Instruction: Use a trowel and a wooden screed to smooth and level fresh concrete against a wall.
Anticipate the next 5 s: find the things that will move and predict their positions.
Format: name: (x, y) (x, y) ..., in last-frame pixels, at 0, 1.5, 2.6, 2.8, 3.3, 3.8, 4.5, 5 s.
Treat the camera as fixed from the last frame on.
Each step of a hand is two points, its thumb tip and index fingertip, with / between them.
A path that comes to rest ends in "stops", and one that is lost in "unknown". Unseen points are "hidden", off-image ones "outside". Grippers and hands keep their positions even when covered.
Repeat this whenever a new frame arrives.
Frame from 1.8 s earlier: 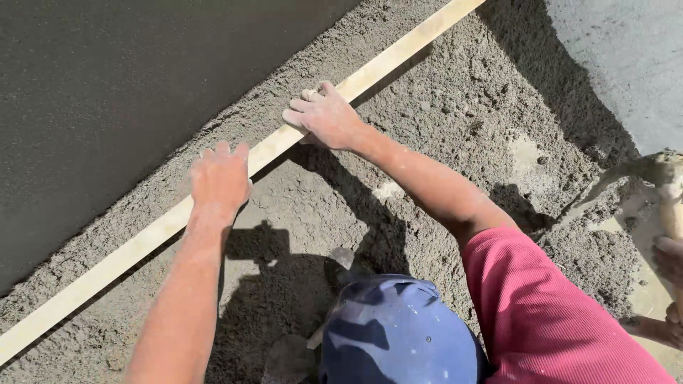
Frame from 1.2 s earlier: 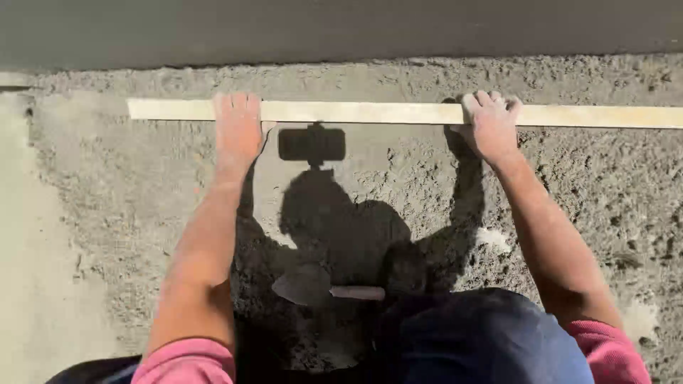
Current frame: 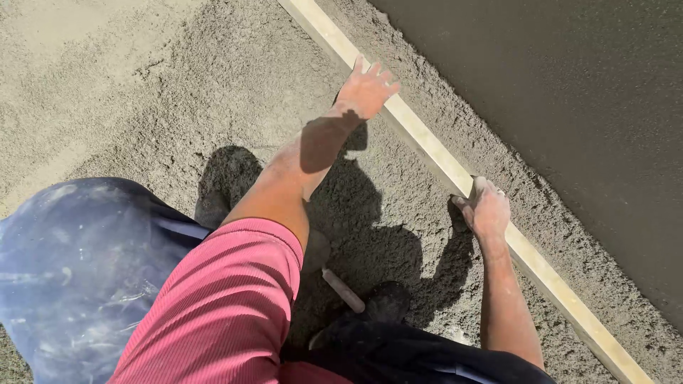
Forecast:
long wooden screed board: (448, 171) (446, 147) (438, 154) (432, 197) (413, 162) (410, 175) (452, 209) (499, 222)
left hand: (380, 94)/(393, 85) (376, 85)/(392, 66) (363, 83)/(384, 62) (366, 134)/(379, 111) (348, 95)/(363, 73) (344, 105)/(352, 83) (349, 121)/(352, 108) (409, 152)/(411, 135)
right hand: (451, 201)/(476, 201) (445, 170)/(468, 159) (433, 177)/(455, 169) (428, 219)/(449, 209) (413, 184)/(434, 173) (404, 189)/(423, 175) (476, 245)/(490, 232) (523, 266)/(545, 254)

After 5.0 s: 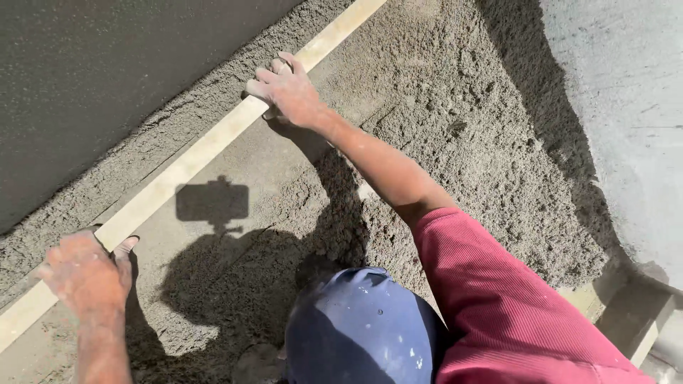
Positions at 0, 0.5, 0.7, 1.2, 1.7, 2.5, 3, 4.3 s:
long wooden screed board: (219, 137) (244, 139) (252, 197) (239, 142) (242, 116) (256, 128) (268, 118) (258, 135)
left hand: (122, 248)/(90, 252) (169, 228)/(136, 210) (184, 273)/(156, 257) (171, 228)/(146, 218) (176, 204)/(146, 180) (193, 209)/(166, 192) (200, 202)/(176, 185) (179, 223)/(156, 201)
right hand: (274, 113)/(255, 93) (309, 110)/(300, 87) (323, 153)/(315, 139) (303, 104)/(294, 85) (308, 83)/(298, 60) (322, 87)/(311, 71) (327, 91)/(324, 67) (325, 103)/(309, 84)

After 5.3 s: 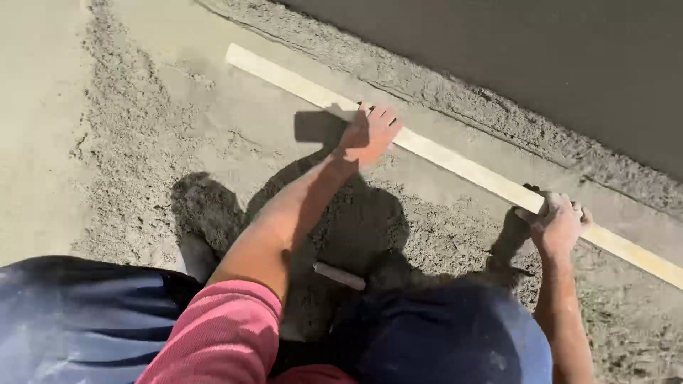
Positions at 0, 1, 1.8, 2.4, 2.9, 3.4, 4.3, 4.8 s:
long wooden screed board: (480, 176) (372, 105) (385, 109) (385, 124) (415, 186) (366, 112) (383, 115) (453, 133)
left hand: (386, 136)/(395, 119) (303, 92)/(291, 46) (290, 81)/(299, 56) (306, 89)/(302, 72) (360, 163)/(362, 156) (305, 96)/(301, 63) (313, 97)/(306, 77) (320, 99)/(314, 78)
right hand: (517, 204)/(538, 197) (397, 135)/(415, 123) (410, 137)/(422, 124) (404, 152)/(423, 141) (468, 221)/(479, 208) (403, 149)/(421, 135) (425, 143)/(433, 125) (505, 162)/(511, 150)

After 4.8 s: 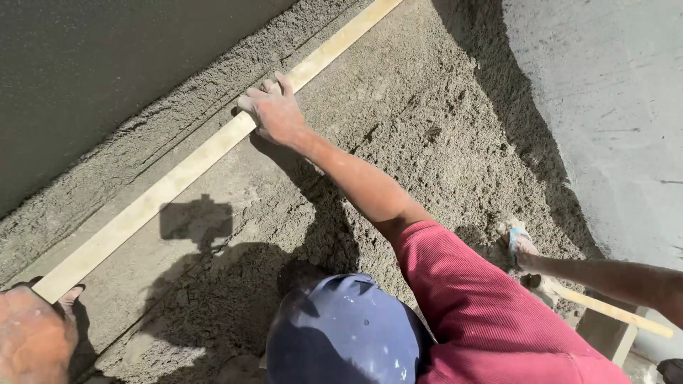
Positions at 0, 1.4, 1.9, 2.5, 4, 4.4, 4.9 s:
long wooden screed board: (208, 154) (281, 198) (250, 172) (216, 182) (153, 234) (240, 224) (206, 182)
left hand: (76, 291)/(36, 294) (185, 290)/(172, 287) (128, 301)/(90, 296) (85, 292)/(64, 281) outside (121, 337)/(101, 321) (83, 316)/(72, 305)
right hand: (267, 121)/(253, 111) (353, 133)/(347, 137) (322, 118)/(313, 116) (294, 138)/(291, 113) (213, 210)/(207, 191) (282, 204)/(275, 188) (254, 160)/(238, 145)

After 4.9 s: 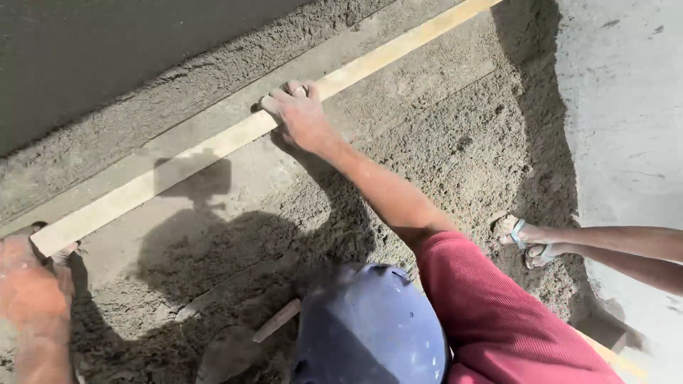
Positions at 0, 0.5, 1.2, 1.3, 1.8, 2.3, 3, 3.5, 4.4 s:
long wooden screed board: (224, 143) (287, 74) (289, 124) (287, 145) (280, 118) (287, 85) (272, 174) (282, 71) (292, 90)
left hand: (65, 265)/(54, 252) (167, 168)/(140, 153) (177, 216)/(155, 185) (174, 233)/(152, 203) (154, 217)/(128, 192) (167, 187)/(140, 167) (133, 274)/(109, 243) (157, 168)/(118, 143) (152, 160)/(136, 139)
right hand: (281, 129)/(269, 108) (349, 39)/(345, 30) (356, 87)/(351, 85) (356, 103)/(350, 102) (355, 79)/(346, 74) (363, 43)/(353, 45) (347, 123)/(341, 123) (361, 16)/(357, 22) (370, 47)/(365, 49)

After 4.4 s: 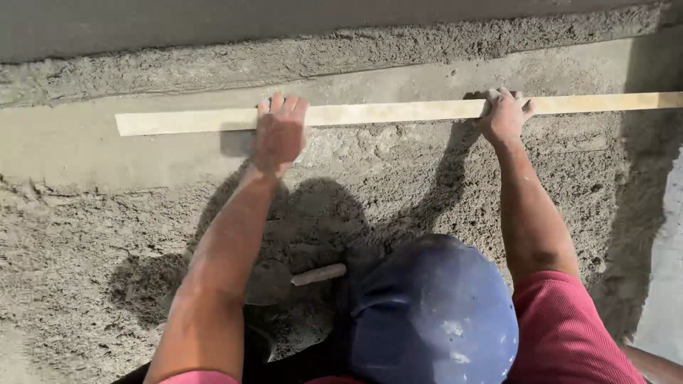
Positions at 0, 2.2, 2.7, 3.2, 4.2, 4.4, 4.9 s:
long wooden screed board: (422, 110) (382, 78) (409, 80) (393, 82) (346, 92) (296, 95) (231, 96)
left hand: (306, 117)/(305, 100) (251, 109)/(244, 87) (296, 110)/(280, 87) (338, 138)/(313, 93) (228, 121)/(211, 84) (167, 119)/(147, 80) (53, 118)/(58, 83)
right hand: (493, 102)/(487, 103) (440, 84)/(438, 65) (474, 75)/(470, 69) (474, 81)/(468, 54) (427, 99)/(436, 84) (366, 105)/(374, 88) (270, 111)/(269, 91)

